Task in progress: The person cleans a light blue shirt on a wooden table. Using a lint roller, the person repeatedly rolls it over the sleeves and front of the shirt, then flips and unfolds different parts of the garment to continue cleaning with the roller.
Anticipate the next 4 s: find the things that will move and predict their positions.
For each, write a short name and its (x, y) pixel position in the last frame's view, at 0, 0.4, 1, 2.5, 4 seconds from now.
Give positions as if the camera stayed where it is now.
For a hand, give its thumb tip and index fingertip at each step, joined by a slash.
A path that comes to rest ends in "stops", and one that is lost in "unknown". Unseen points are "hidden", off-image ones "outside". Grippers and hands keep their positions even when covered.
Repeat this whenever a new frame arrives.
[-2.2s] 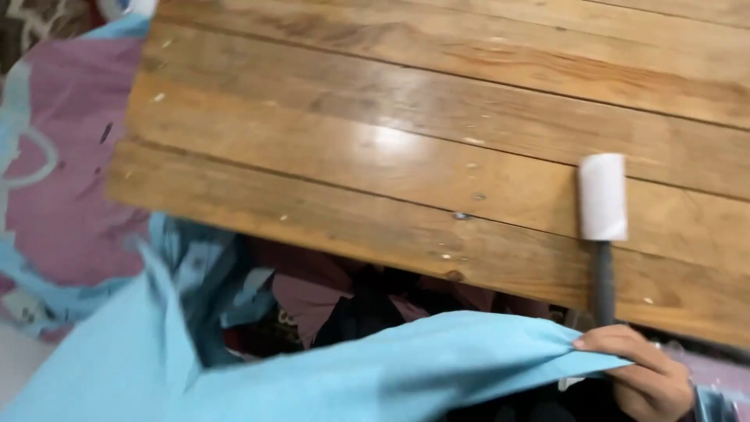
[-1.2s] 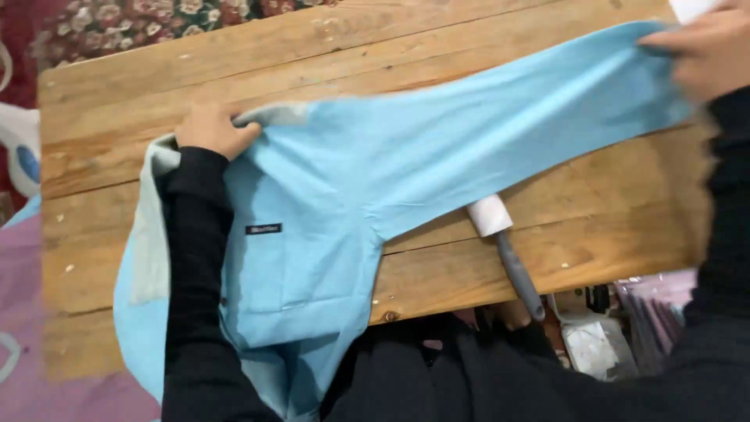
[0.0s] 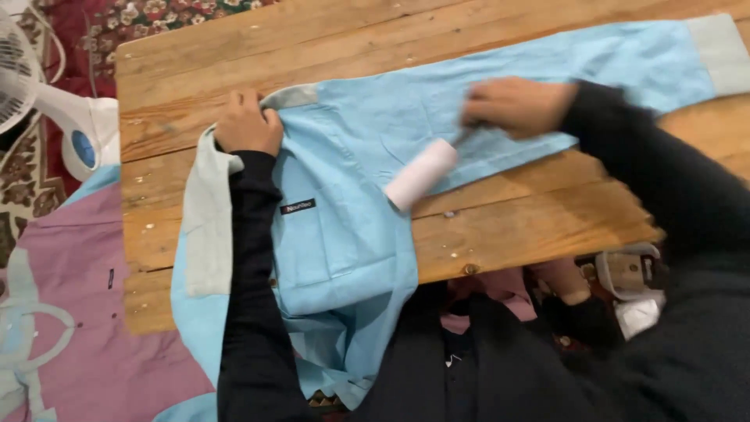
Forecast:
light blue shirt: (352, 193) (355, 205) (352, 198) (367, 194) (361, 182)
lint roller with grey handle: (434, 162) (396, 129) (386, 72) (497, 114) (530, 141)
left hand: (267, 113)/(259, 101) (270, 119)/(267, 89) (267, 119)/(268, 92) (272, 117)/(280, 94) (268, 111)/(277, 88)
right hand: (501, 123)/(469, 123) (450, 104)/(417, 109) (447, 65)/(411, 61) (569, 123)/(529, 109) (573, 190)/(557, 161)

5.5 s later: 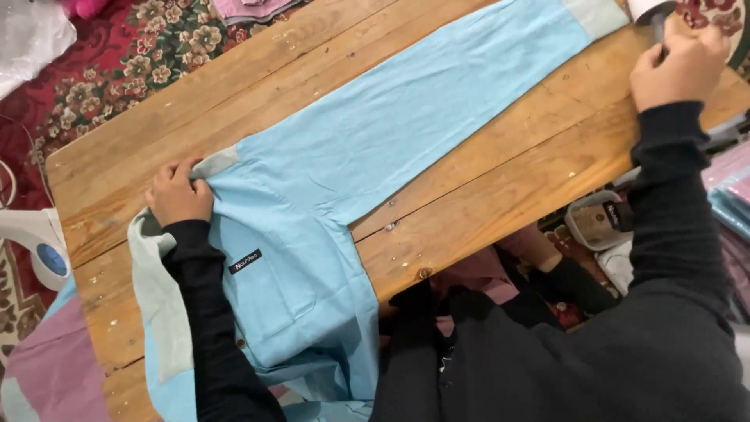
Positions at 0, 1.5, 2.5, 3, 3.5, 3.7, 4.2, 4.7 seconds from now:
light blue shirt: (311, 217) (305, 232) (304, 236) (300, 232) (297, 234) (302, 238) (294, 232) (296, 230)
lint roller with grey handle: (654, 12) (466, 86) (277, 133) (418, 113) (409, 85) (327, 211) (409, 109) (608, 43)
left hand: (197, 186)/(199, 162) (188, 192)/(190, 169) (190, 196)/(191, 172) (186, 195)/(190, 172) (182, 198)/(186, 175) (186, 197)/(188, 173) (180, 196)/(184, 171) (181, 192)/(186, 165)
right hand: (654, 53)/(661, 31) (517, 135)/(493, 109) (326, 142)/(302, 134) (474, 154)/(447, 129) (479, 137)/(452, 99) (389, 219)/(356, 201) (460, 160)/(436, 135) (598, 90)/(605, 69)

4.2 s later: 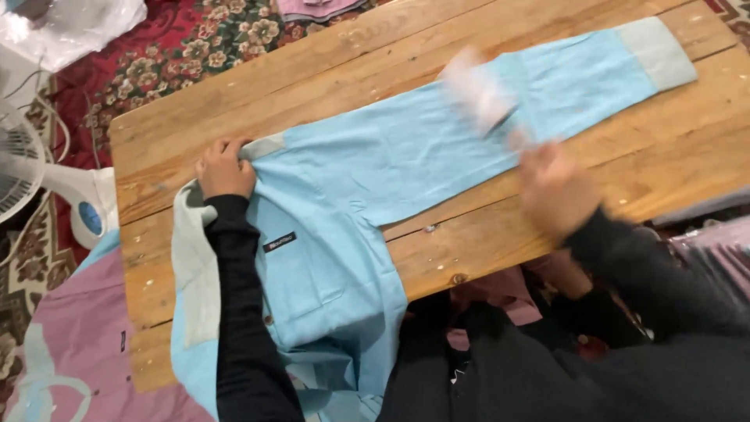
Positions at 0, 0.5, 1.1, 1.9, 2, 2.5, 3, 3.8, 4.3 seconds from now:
lint roller with grey handle: (489, 105) (700, 65) (583, 77) (426, 176) (448, 144) (657, 31) (571, 80) (508, 98) (413, 164)
right hand: (532, 163)/(513, 134) (682, 112)/(693, 92) (607, 138)/(610, 106) (487, 204)/(461, 177) (501, 177)/(480, 152) (671, 75)/(677, 43) (600, 127)/(604, 132) (545, 145)/(554, 155) (479, 137)/(436, 135)

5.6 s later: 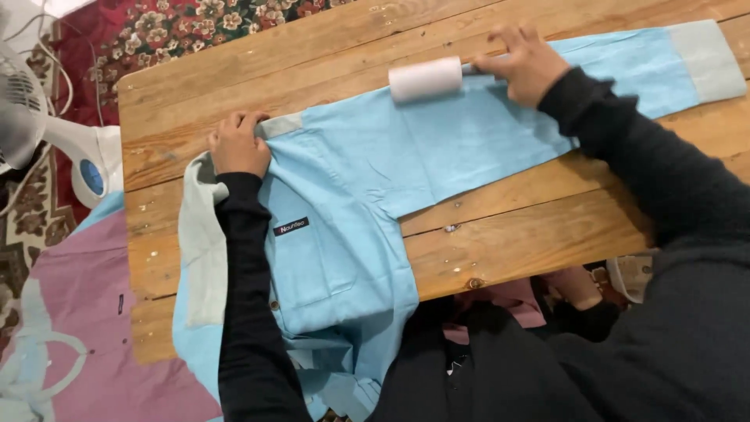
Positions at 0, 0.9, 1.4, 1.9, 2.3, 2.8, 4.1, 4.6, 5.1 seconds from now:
light blue shirt: (357, 205) (350, 209) (342, 208) (336, 206) (340, 207) (331, 221) (332, 228) (400, 237) (434, 176)
lint roller with grey handle: (444, 75) (521, 76) (574, 102) (587, 142) (748, 62) (447, 220) (521, 278) (585, 93) outside
left hand: (256, 144)/(267, 120) (250, 144)/(264, 118) (245, 142)/(260, 116) (240, 145)/(253, 119) (243, 143)/(241, 106) (350, 126)/(338, 109) (236, 83)/(225, 96) (172, 131)/(169, 130) (142, 118)/(140, 105)
right hand: (516, 77)/(478, 70) (594, 81)/(555, 70) (645, 96)/(612, 90) (672, 145)/(625, 128) (749, 111)/outside (425, 281)/(431, 273) (490, 331)/(512, 332) unknown

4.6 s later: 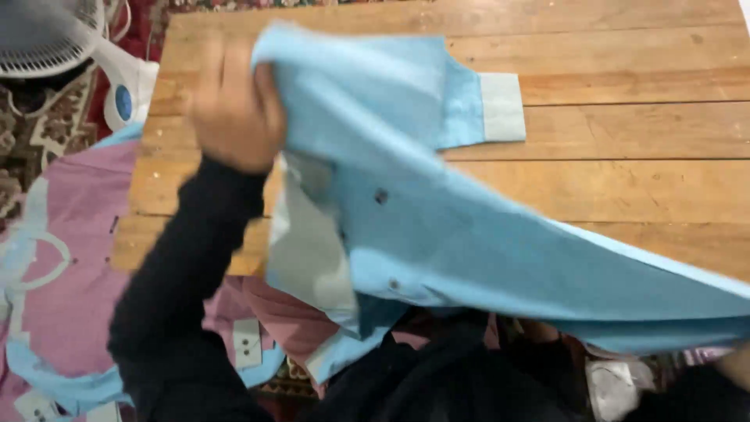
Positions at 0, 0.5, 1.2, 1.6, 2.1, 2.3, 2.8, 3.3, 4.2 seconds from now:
light blue shirt: (422, 211) (459, 177) (447, 172) (429, 169) (431, 171) (427, 161) (435, 170) (462, 166) (450, 184)
lint roller with grey handle: (623, 133) outside (605, 45) (583, 49) (594, 80) (597, 91) (610, 128) (694, 106) (660, 85)
left hand: (251, 53)/(245, 54) (211, 48)/(213, 36) (349, 97)/(353, 69) (280, 12)/outside (290, 149)/(274, 115) (286, 134)/(273, 104) (265, 199)/(264, 154) (256, 199)/(257, 156) (247, 196)/(256, 171)

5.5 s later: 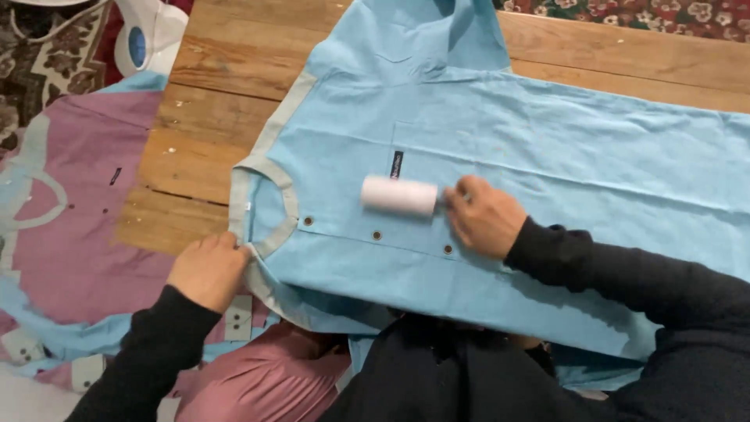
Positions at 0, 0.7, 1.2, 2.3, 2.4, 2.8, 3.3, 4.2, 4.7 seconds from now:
light blue shirt: (492, 164) (478, 161) (471, 158) (501, 180) (500, 174) (501, 192) stops
lint roller with grey handle: (418, 198) (352, 171) (330, 154) (460, 249) (488, 219) (503, 140) (571, 167) (603, 132) (621, 279)
left hand: (241, 266)/(243, 260) (364, 259)/(358, 229) (362, 258)/(360, 237) (352, 246)/(343, 249) (352, 244)/(339, 251) (340, 241)/(332, 259) (335, 235)/(328, 258) (326, 229)/(324, 255) (321, 222)/(319, 249)
right hand: (453, 205)/(455, 192) (391, 168)/(383, 161) (370, 163)/(363, 155) (499, 247)/(484, 229) (527, 228)/(513, 211) (542, 154)/(531, 139) (609, 183)/(594, 169) (634, 151)/(629, 142) (664, 293)/(653, 271)

